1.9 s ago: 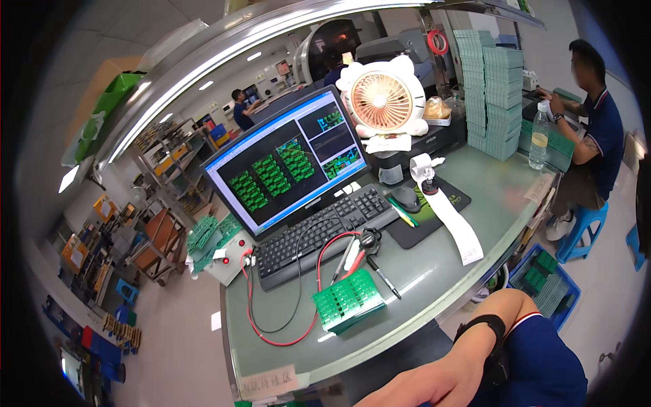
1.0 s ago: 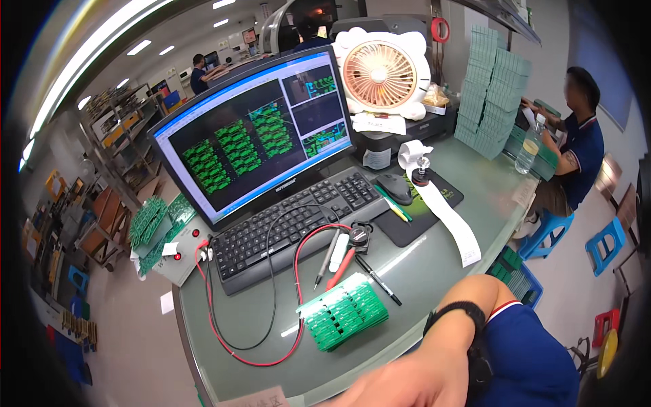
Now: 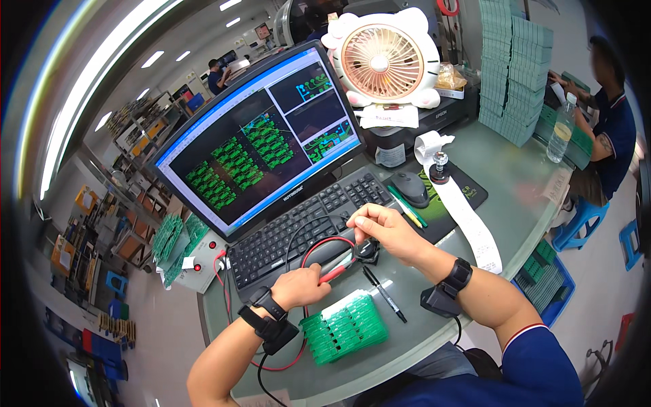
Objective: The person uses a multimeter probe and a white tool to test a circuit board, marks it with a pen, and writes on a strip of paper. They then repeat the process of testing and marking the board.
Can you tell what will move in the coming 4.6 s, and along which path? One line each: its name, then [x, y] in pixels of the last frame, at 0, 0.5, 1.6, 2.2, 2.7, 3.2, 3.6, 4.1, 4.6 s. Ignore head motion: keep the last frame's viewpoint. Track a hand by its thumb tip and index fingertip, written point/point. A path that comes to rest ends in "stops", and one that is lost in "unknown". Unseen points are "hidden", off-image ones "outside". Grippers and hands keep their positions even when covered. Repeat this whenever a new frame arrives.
red multimeter probe: [332, 275] [255, 274] [242, 298] [230, 361] stops
grey multimeter probe: [334, 265] [268, 248] [303, 272] [232, 352] stops
stack of green circuit boards: [345, 328] [345, 328] [345, 328] [347, 329] [342, 396] [324, 364] [338, 360] [336, 358] [350, 366]
small white oblong bottle: [345, 259] [339, 274] stops
left hand: [326, 287]/[313, 280] [279, 277]/[282, 288] [263, 296]/[274, 302] [215, 367]/[211, 365] outside/[334, 399] [325, 391]/[297, 365] [338, 383]/[288, 355] [347, 385]/[285, 355] [321, 381]/[293, 346]
right hand: [357, 220]/[350, 227] [337, 242]/[330, 246] [284, 268]/[294, 268] [349, 316]/[351, 294] [345, 388]/[334, 366] [351, 373]/[326, 329] [364, 375]/[349, 312] [361, 378]/[357, 306] [370, 361]/[365, 329]

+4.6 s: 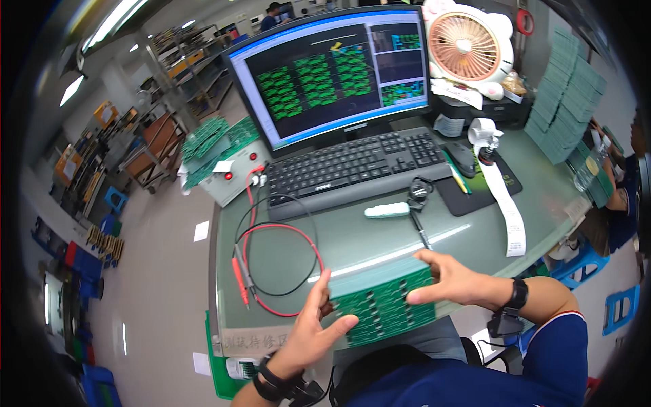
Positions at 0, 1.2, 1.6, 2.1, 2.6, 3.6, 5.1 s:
red multimeter probe: [240, 280] [159, 288] [163, 298] [201, 243] [223, 239] [230, 235] [230, 236]
grey multimeter probe: [244, 270] [155, 268] [137, 248] [196, 232] [214, 231] [221, 228] [226, 229]
stack of green circuit boards: [384, 302] [369, 268] stops
white craft knife with yellow collar: [458, 177] [458, 177] [458, 177] [458, 177] [462, 185] [378, 215] [383, 231]
green pen: [458, 172] [458, 172] [458, 172] [458, 172] [462, 178] [372, 220] [384, 237]
left hand: [348, 315]/[322, 273] [154, 264]/[164, 267] [141, 263]/[142, 242] [190, 226]/[202, 227] [222, 223]/[230, 220] [231, 220]/[241, 218] [228, 222]/[241, 221]
right hand: [408, 299]/[400, 270] [383, 255]/[393, 253] [386, 239]/[401, 235] [454, 188]/[461, 174] [472, 209]/[479, 201] [407, 238]/[407, 231] [454, 145]/[451, 141]

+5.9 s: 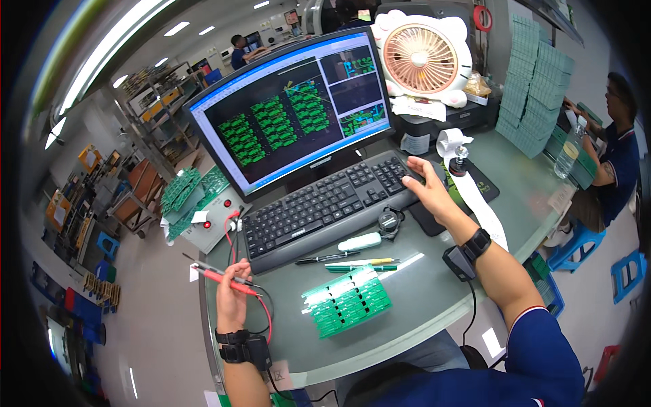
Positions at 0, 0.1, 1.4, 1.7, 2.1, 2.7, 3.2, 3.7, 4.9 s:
white craft knife with yellow collar: [361, 263] [361, 263] [534, 227] [513, 253] [511, 245] [431, 268] [388, 219] [387, 220] [395, 169]
left hand: [230, 269]/[243, 265] [219, 270]/[233, 264] [220, 267]/[228, 268] [227, 268]/[239, 275] [226, 268]/[241, 276] [237, 263]/[248, 266] [241, 266]/[251, 265] [248, 274]/[249, 264] [241, 271]/[245, 272]
right hand: [405, 182]/[410, 160] [394, 202]/[392, 188] [509, 223]/[503, 217] [492, 238]/[486, 233] [490, 226]/[479, 226] [404, 246]/[391, 247] [365, 196]/[354, 198] [370, 191]/[365, 191] [390, 162]/[389, 161]

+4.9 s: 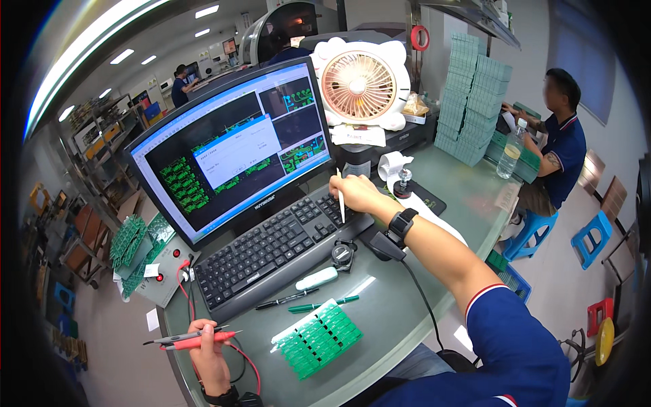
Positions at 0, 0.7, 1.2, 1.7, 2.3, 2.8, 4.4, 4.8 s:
red multimeter probe: [203, 341] [194, 343] [208, 337] [204, 344] [204, 343] [231, 334] [186, 346] [191, 348]
grey multimeter probe: [189, 335] [181, 338] [198, 333] [189, 339] [188, 338] [212, 328] [173, 343] [177, 344]
single green circuit board: hidden hidden hidden hidden hidden hidden [313, 346] [323, 319]
white craft knife with yellow collar: [341, 198] [328, 198] [331, 206] [353, 199] [348, 206] [367, 216] [331, 327] [302, 363]
left hand: [205, 324]/[210, 324] [197, 328]/[200, 324] [205, 323]/[211, 323] [205, 327]/[209, 326] [210, 326]/[213, 325] [246, 325]/[252, 313] [167, 335]/[185, 322] [174, 333]/[194, 327]
right hand: [336, 193]/[334, 192] [321, 187]/[322, 177] [329, 196]/[331, 188] [345, 188]/[344, 190] [339, 194]/[342, 194] [346, 203]/[346, 205] [311, 338]/[299, 320] [316, 373]/[287, 354]

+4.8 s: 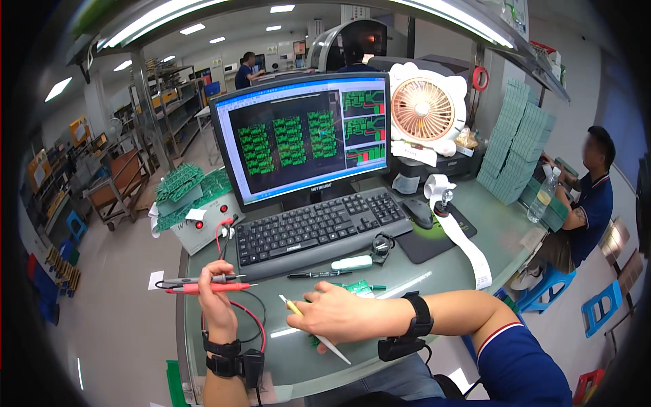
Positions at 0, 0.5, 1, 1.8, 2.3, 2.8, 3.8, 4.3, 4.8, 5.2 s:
red multimeter probe: [214, 288] [220, 289] [301, 301] [301, 291] [314, 298] [312, 299] [313, 303] [313, 295] stops
grey multimeter probe: [201, 280] [209, 280] [301, 279] [386, 266] [391, 278] [395, 282] [391, 282] [387, 277] [385, 276] [353, 261]
single green circuit board: [351, 295] [337, 310] [345, 317] stops
white craft knife with yellow collar: [317, 333] [383, 291] [386, 287] [407, 281] [400, 293] [397, 294] [395, 296] [393, 297] [393, 298] [369, 286]
left hand: [203, 269]/[225, 269] [210, 270]/[232, 272] [320, 291]/[325, 315] [316, 281]/[320, 296] [336, 302]/[327, 293] [335, 304]/[323, 290] [336, 307]/[324, 296] [336, 300]/[326, 292] [338, 300]/[326, 291] [340, 300]/[337, 276]
right hand: [327, 346]/[307, 320] [360, 322]/[353, 285] [350, 298]/[339, 282] [367, 279]/[374, 280] [368, 292]/[378, 289] [366, 297]/[378, 291] [364, 296]/[375, 289] [364, 291]/[375, 287] [362, 290]/[373, 286] [341, 274]/[348, 271]

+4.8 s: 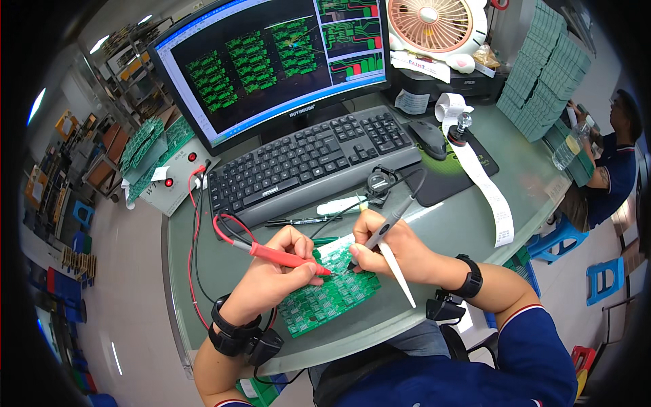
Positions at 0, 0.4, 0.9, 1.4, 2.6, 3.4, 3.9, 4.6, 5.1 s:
grey multimeter probe: [381, 232] [339, 213] [270, 223] [260, 225] [261, 226] [269, 227] [269, 228] [269, 228] [262, 219]
white craft knife with yellow collar: [392, 263] [360, 246] [396, 151] [460, 73] [499, 102] [398, 233] [405, 239] [408, 216] [325, 246]
left hand: [319, 268]/[304, 256] [321, 268]/[319, 232] [313, 264]/[313, 255] [307, 270]/[301, 253] [310, 269]/[303, 250] [313, 272]/[310, 253] [315, 277]/[312, 255] [315, 275]/[310, 253] [316, 272]/[315, 250]
right hand: [351, 253]/[366, 245] [322, 234]/[333, 226] [359, 137]/[364, 143] [456, 69]/[472, 64] [478, 72]/[426, 79] [356, 269]/[344, 259] [352, 275]/[368, 263] [356, 253]/[367, 247] [281, 242]/[277, 219]

